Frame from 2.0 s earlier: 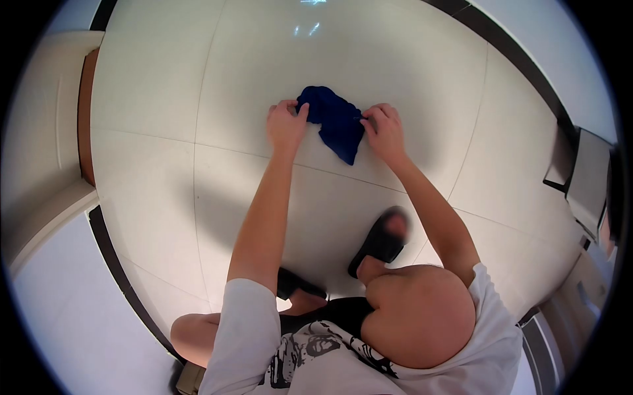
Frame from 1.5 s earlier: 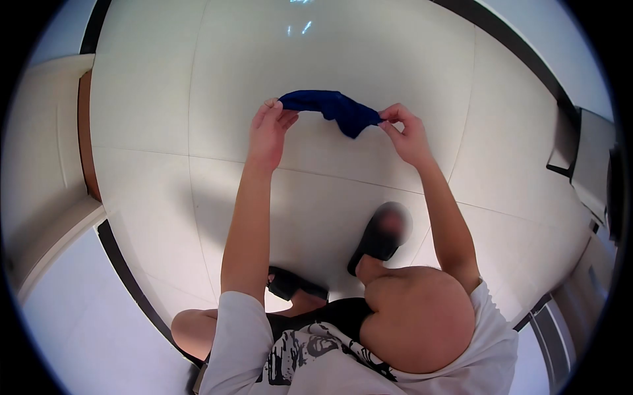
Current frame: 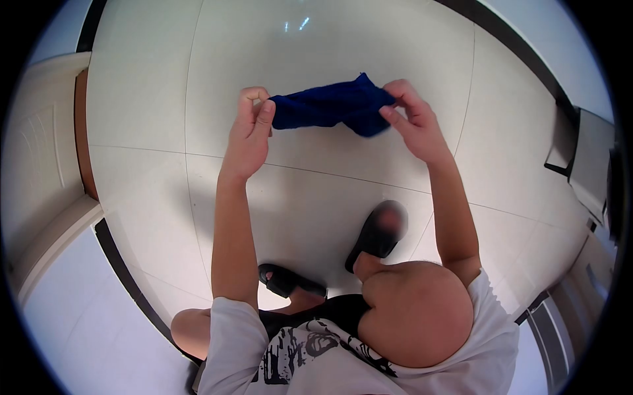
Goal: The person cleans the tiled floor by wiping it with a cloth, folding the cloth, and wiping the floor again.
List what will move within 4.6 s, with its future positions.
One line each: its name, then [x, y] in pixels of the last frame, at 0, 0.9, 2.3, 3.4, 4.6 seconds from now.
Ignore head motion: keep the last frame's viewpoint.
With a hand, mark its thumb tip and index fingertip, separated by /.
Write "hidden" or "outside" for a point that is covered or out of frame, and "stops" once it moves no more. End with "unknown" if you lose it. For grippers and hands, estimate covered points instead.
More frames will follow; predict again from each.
dark blue cleaning cloth: [334, 105] [313, 120] [342, 130] [306, 133] [307, 117]
left hand: [269, 101]/[268, 100] [216, 105]/[217, 105] [356, 142]/[359, 110] [246, 135]/[283, 114] [274, 172]/[290, 161]
right hand: [380, 108]/[379, 98] [419, 117]/[417, 99] [354, 140]/[369, 136] [350, 146]/[373, 144] [394, 155]/[389, 151]

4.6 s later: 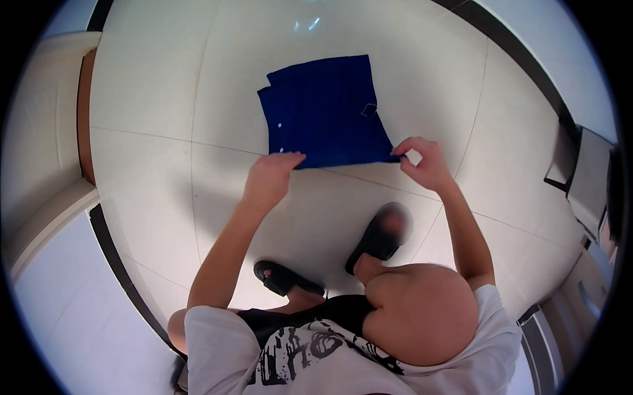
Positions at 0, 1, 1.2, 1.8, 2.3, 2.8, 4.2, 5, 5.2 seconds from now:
dark blue cleaning cloth: [322, 114] [317, 94] [320, 92] [324, 88] [327, 88] [332, 86] [329, 91] [339, 89] [340, 89]
left hand: [284, 166]/[301, 156] [281, 110]/[256, 114] [291, 112]/[270, 110] [301, 102]/[269, 93] [303, 101]/[293, 99] [328, 105]/[315, 84] [302, 117]/[295, 110] [274, 132]/[250, 116] [265, 128]/[236, 119]
right hand: [404, 158]/[400, 153] [343, 112]/[334, 95] [340, 115]/[330, 97] [340, 115]/[331, 97] [340, 116]/[330, 97] [339, 117]/[330, 97] [279, 88]/[289, 72] [316, 115]/[297, 98] [316, 116]/[297, 92]

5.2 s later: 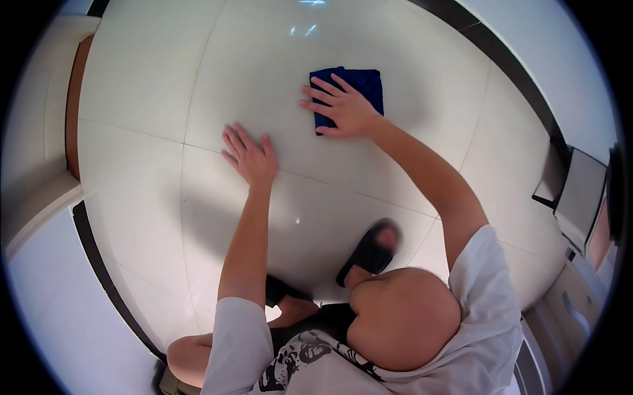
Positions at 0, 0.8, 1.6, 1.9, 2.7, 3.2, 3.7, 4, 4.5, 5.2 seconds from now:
dark blue cleaning cloth: [347, 101] [424, 174] [341, 137] [348, 165] [337, 103] [485, 105] [375, 43] [357, 44] [491, 94] [316, 108]
right hand: [320, 127]/[302, 101] [393, 186]/[407, 153] [331, 166]/[317, 135] [337, 191]/[326, 164] [315, 122]/[314, 91] [473, 100]/[489, 91] [356, 49]/[359, 28] [344, 56]/[342, 31] [482, 80]/[495, 80] [311, 131]/[302, 101]

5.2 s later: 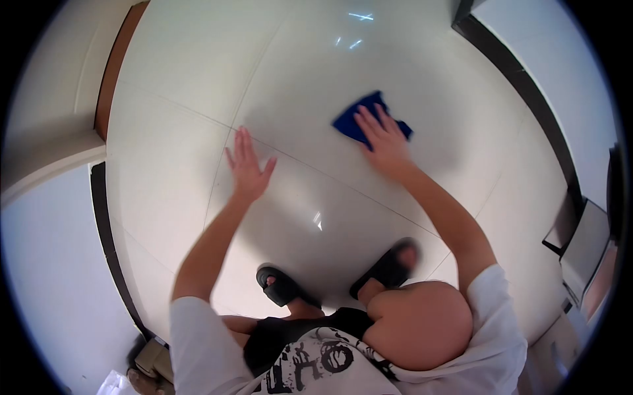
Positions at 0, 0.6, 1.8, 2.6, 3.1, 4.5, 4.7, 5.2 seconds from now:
dark blue cleaning cloth: [371, 122] [417, 154] [460, 108] [366, 41] [316, 37] [370, 143] [275, 129] [449, 196]
left hand: [273, 159]/[242, 131] [200, 201]/[180, 198] unknown
right hand: [362, 143]/[359, 113] [409, 173]/[409, 137] [446, 89]/[469, 88] [349, 39]/[359, 20] [294, 37]/[305, 19] [352, 135]/[369, 118] [253, 140]/[256, 116] [440, 184]/[458, 177]

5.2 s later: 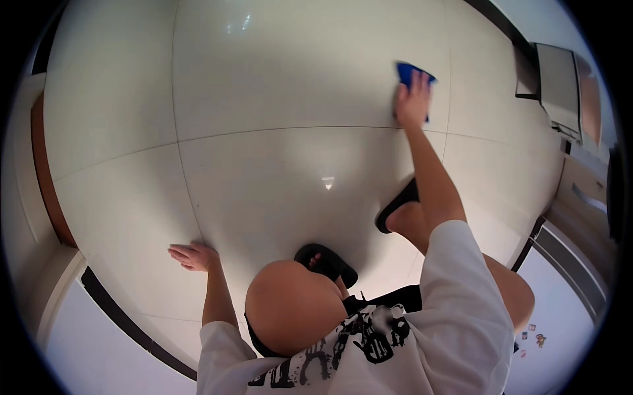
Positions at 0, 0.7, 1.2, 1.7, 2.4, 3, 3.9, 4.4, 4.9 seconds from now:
dark blue cleaning cloth: [415, 89] [272, 120] [436, 105] [207, 78] [219, 60] [255, 108] [220, 22] [140, 126] [151, 42]
left hand: [189, 241]/[169, 246] [188, 240]/[169, 245] [188, 242]/[169, 247] [189, 242]/[169, 246] [190, 242]/[169, 247] [190, 242]/[168, 248] [189, 241]/[167, 248] [151, 231]/[136, 240] unknown
right hand: [402, 83]/[414, 68] [264, 137]/[254, 115] [423, 94]/[438, 89] [196, 92]/[190, 70] [210, 72]/[197, 57] [250, 125]/[235, 105] [194, 32]/[198, 9] [142, 144]/[127, 134] [139, 58]/[133, 42]

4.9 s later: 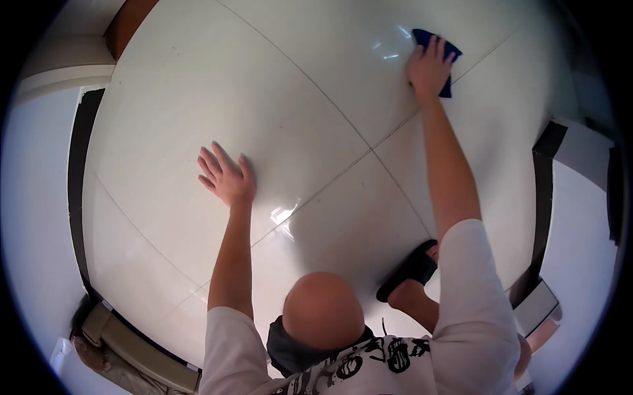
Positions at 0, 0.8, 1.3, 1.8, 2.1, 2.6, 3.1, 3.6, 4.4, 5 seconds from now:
dark blue cleaning cloth: [435, 59] [406, 86] [386, 69] [349, 37] [421, 120] [401, 134] [470, 215] [428, 175] [479, 255] [476, 274]
right hand: [414, 48]/[426, 34] [392, 91]/[396, 72] [370, 78]/[366, 60] [328, 43]/[323, 26] [407, 132]/[403, 113] [378, 137]/[382, 113] [465, 205]/[480, 200] [410, 173]/[427, 156] [470, 253]/[485, 247] [464, 285]/[474, 272]

